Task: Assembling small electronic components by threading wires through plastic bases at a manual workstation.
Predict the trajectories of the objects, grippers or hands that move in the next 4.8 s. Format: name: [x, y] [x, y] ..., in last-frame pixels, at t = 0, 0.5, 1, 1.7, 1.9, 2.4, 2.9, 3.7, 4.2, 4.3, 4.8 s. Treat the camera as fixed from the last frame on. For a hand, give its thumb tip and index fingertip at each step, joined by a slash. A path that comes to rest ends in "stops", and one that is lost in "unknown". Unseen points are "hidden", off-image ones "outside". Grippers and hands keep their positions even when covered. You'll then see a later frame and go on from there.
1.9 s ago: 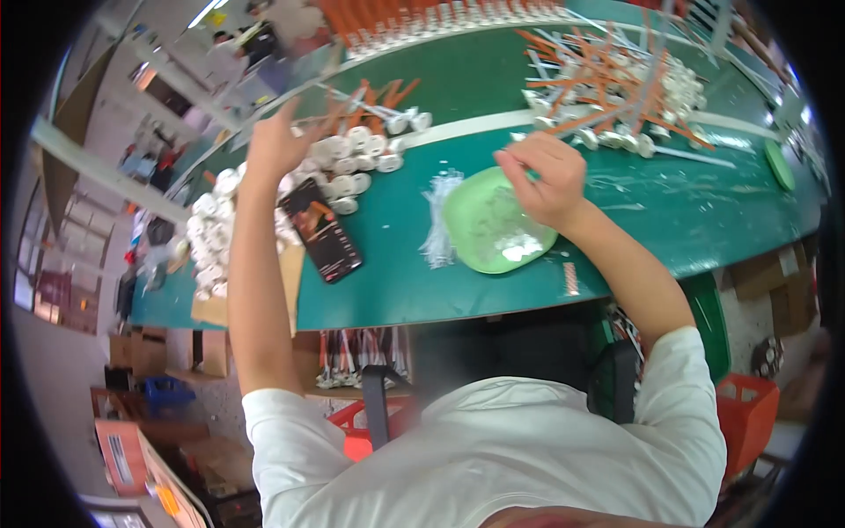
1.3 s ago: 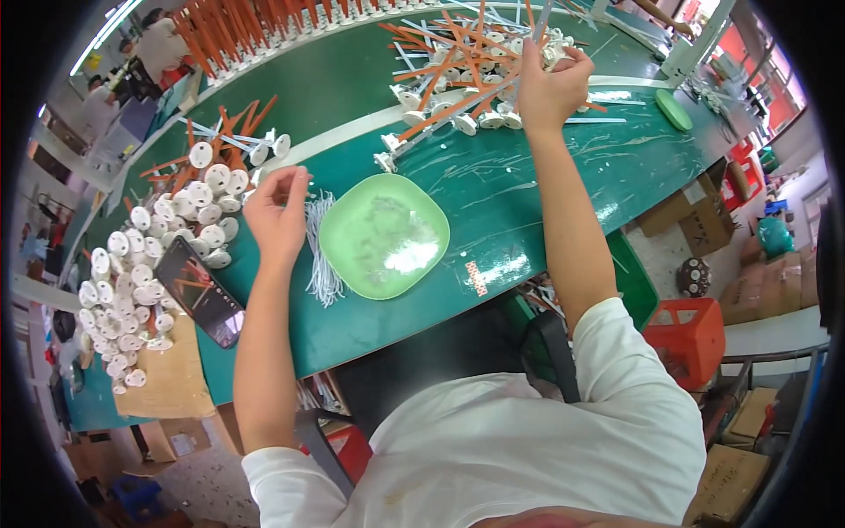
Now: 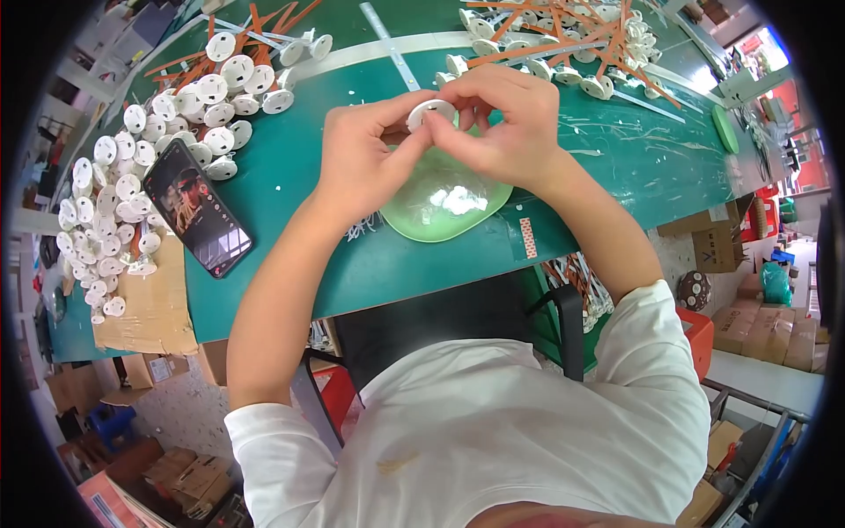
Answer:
LED strip with round white base: [429, 114] [431, 104] [377, 75] [391, 82] [394, 84] [385, 82] [395, 96] [385, 100] [377, 87] [399, 84] [422, 90]
left hand: [435, 122]/[440, 96] [443, 119]/[445, 92] [379, 70]/[390, 70] [400, 75]/[406, 75] [404, 77]/[410, 75] [398, 77]/[403, 73] [437, 117]/[416, 73] [432, 113]/[410, 78] [418, 102]/[407, 66] [407, 96]/[420, 66] [422, 112]/[435, 56]
right hand: [438, 116]/[444, 98] [451, 106]/[445, 93] [432, 188]/[429, 172] [447, 200]/[442, 193] [435, 181]/[422, 174] [428, 140]/[424, 137] [437, 98]/[423, 92] [445, 93]/[422, 86] [443, 102]/[439, 91] [458, 95]/[455, 79] [455, 111]/[454, 101]

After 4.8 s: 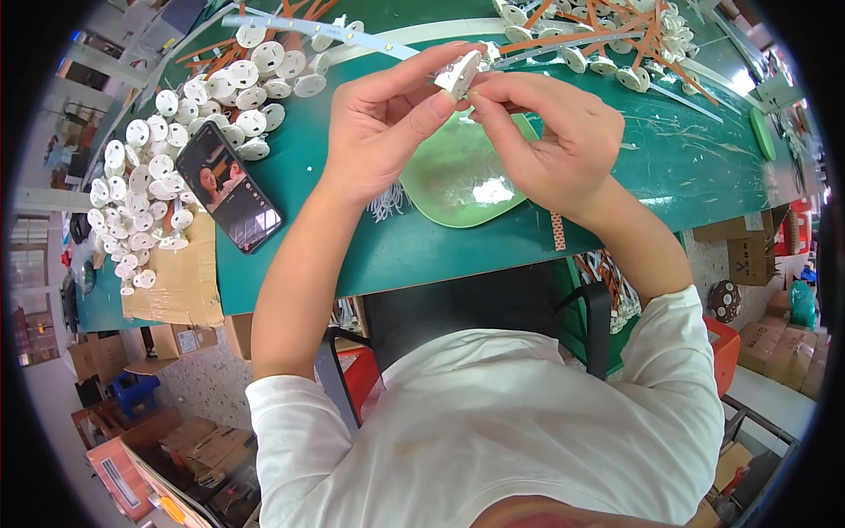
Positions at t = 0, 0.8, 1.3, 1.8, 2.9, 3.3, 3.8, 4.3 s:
LED strip with round white base: [453, 73] [464, 59] [253, 15] hidden hidden hidden hidden hidden
LED strip with round white base: hidden hidden hidden [482, 65] [497, 31] [439, 87] [427, 89] [441, 79]
LED strip with round white base: hidden hidden hidden hidden hidden [553, 12] [535, 29] [519, 44]
left hand: [452, 95]/[465, 39] [467, 94]/[467, 46] [241, 6]/outside [214, 49]/[205, 35] [430, 103]/[428, 83] [448, 113]/[445, 63] [439, 107]/[432, 57] [425, 88]/[428, 71]
right hand: [487, 95]/[486, 85] [484, 83]/[483, 73] [480, 79]/[474, 57] [437, 122]/[443, 121] [507, 38]/[515, 28] [472, 79]/[464, 61] [485, 65]/[478, 37] [459, 95]/[442, 58]

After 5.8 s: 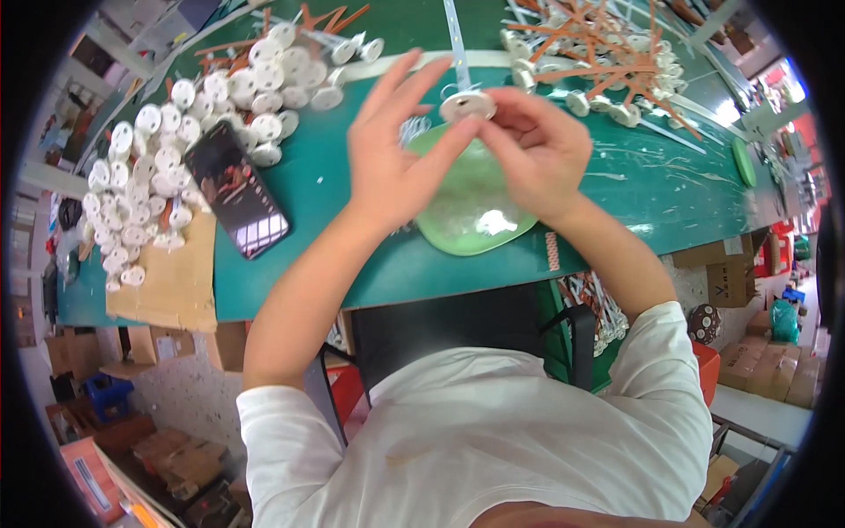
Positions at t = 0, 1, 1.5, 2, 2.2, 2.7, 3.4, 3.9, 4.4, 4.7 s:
LED strip with round white base: [467, 104] [439, 119] [430, 112] [423, 116] [427, 117] [424, 110] [437, 120] [454, 138] [461, 147] [476, 124]
left hand: [461, 110]/[456, 70] [468, 131]/[459, 116] [468, 127]/[453, 111] [468, 135]/[453, 102] [469, 131]/[453, 101] [469, 127]/[447, 96] [471, 140]/[459, 113] [477, 160]/[469, 135] [477, 169]/[478, 141] [474, 138]/[494, 101]
right hand: [478, 126]/[480, 89] [481, 175]/[475, 171] [489, 160]/[479, 148] [487, 112]/[469, 101] [481, 111]/[459, 102] [485, 118]/[474, 104] [495, 135]/[489, 122] [499, 154]/[496, 153] [504, 153]/[505, 154] [554, 86]/[552, 77]

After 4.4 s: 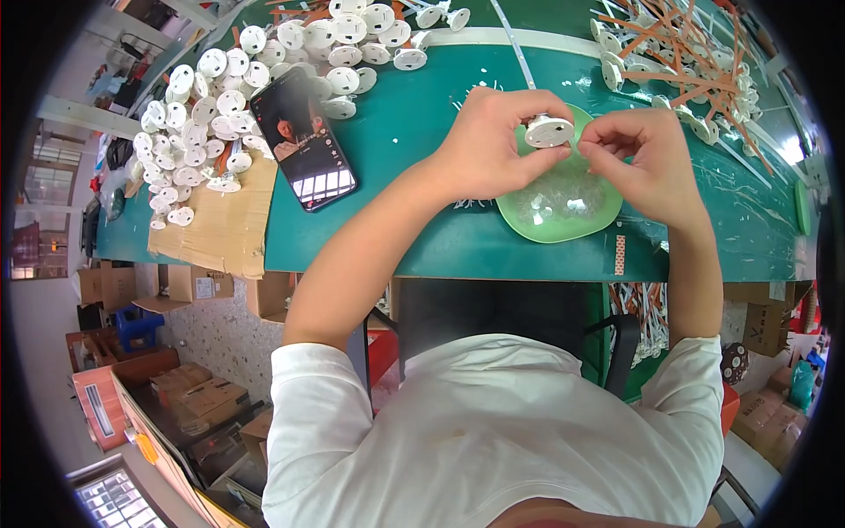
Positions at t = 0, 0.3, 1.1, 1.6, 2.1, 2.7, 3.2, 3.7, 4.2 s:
LED strip with round white base: [548, 129] [569, 110] [571, 93] [572, 91] [573, 89] [576, 93] [578, 85] stops
left hand: [562, 155]/[566, 127] [568, 124]/[589, 89] [568, 110]/[588, 62] stops
right hand: [590, 145]/[589, 146] [648, 87]/[647, 78] [585, 124]/[591, 118] [582, 119]/[589, 113] [588, 112]/[597, 108] [590, 112]/[599, 110] [589, 110]/[603, 104] [592, 106]/[599, 99] [603, 110]/[596, 97]

